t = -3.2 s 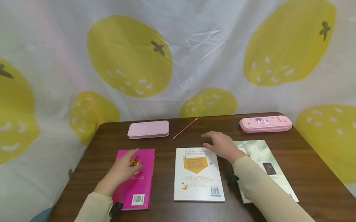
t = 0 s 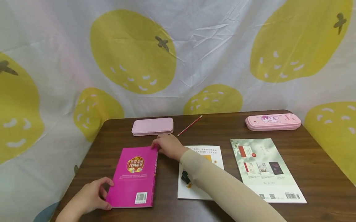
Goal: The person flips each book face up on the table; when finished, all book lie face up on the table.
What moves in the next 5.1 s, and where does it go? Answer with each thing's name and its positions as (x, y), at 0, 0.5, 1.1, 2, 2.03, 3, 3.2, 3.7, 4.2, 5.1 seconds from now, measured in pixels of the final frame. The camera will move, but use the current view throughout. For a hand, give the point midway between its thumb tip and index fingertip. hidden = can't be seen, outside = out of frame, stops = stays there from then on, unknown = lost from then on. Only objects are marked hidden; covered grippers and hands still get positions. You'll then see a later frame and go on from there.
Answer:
magenta fairy tale book: (135, 176) (130, 172) (125, 160) (126, 149) (127, 149) (137, 163) (139, 164) stops
left hand: (119, 191) (117, 191) (106, 180) (101, 166) (101, 165) (113, 171) (115, 171) (116, 173) (116, 175) (126, 152)
right hand: (158, 148) (159, 147) (159, 139) (160, 129) (160, 129) (165, 145) (166, 146) (166, 147) (167, 150) (166, 168)

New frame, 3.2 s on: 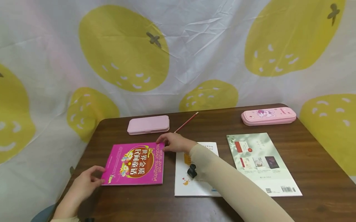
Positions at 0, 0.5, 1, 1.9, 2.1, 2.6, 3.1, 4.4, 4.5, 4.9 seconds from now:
left hand: (111, 172) (112, 173) (112, 175) (122, 151) (124, 151) (122, 152) (118, 158) (112, 181) (112, 183) (115, 186)
right hand: (162, 145) (162, 145) (163, 148) (162, 167) (162, 171) (162, 171) (163, 163) (160, 145) stops

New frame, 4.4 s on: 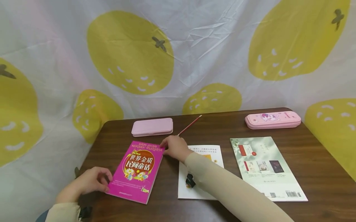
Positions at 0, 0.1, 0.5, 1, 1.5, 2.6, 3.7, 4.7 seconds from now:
white picture book with orange bear: (202, 171) (202, 171) (202, 171) (202, 171) (202, 171) (202, 171) (202, 171) (200, 163)
left hand: (115, 182) (116, 184) (119, 187) (133, 168) (158, 164) (182, 179) (183, 186) (177, 181)
right hand: (164, 147) (163, 146) (162, 146) (173, 147) (199, 148) (219, 151) (221, 152) (221, 144)

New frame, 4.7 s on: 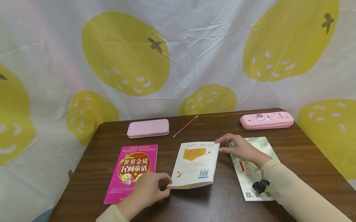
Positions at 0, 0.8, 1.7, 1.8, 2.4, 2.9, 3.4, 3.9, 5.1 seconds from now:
white picture book with orange bear: (196, 163) (190, 145) (193, 154) (192, 158) (195, 166) stops
left hand: (173, 182) (162, 160) (167, 163) (167, 165) (173, 176) (174, 178) (173, 166) (173, 152) (170, 157)
right hand: (217, 144) (219, 129) (217, 136) (215, 140) (213, 148) (213, 149) (217, 157) (218, 170) (219, 169)

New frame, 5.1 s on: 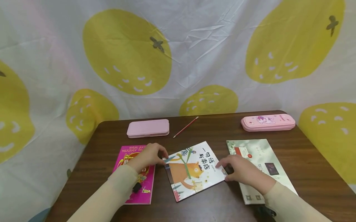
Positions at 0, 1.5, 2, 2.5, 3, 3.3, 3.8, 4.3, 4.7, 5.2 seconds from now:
left hand: (170, 158) (173, 181) (175, 183) (193, 177) (221, 179) (233, 184) (242, 188) (243, 187) (241, 193) (236, 190)
right hand: (220, 170) (213, 147) (212, 145) (226, 144) (255, 142) (262, 142) (263, 144) stops

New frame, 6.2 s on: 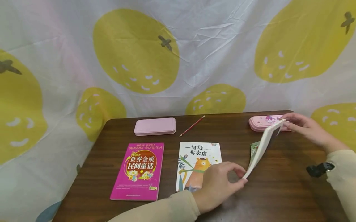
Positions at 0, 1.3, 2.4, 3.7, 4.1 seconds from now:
white magazine with pale green back: (263, 146) (263, 164) (266, 165) (263, 165) (263, 166)
left hand: (244, 172) (240, 181) (232, 161) (228, 158) (227, 164)
right hand: (278, 122) (272, 143) (279, 153) (292, 161) (289, 155)

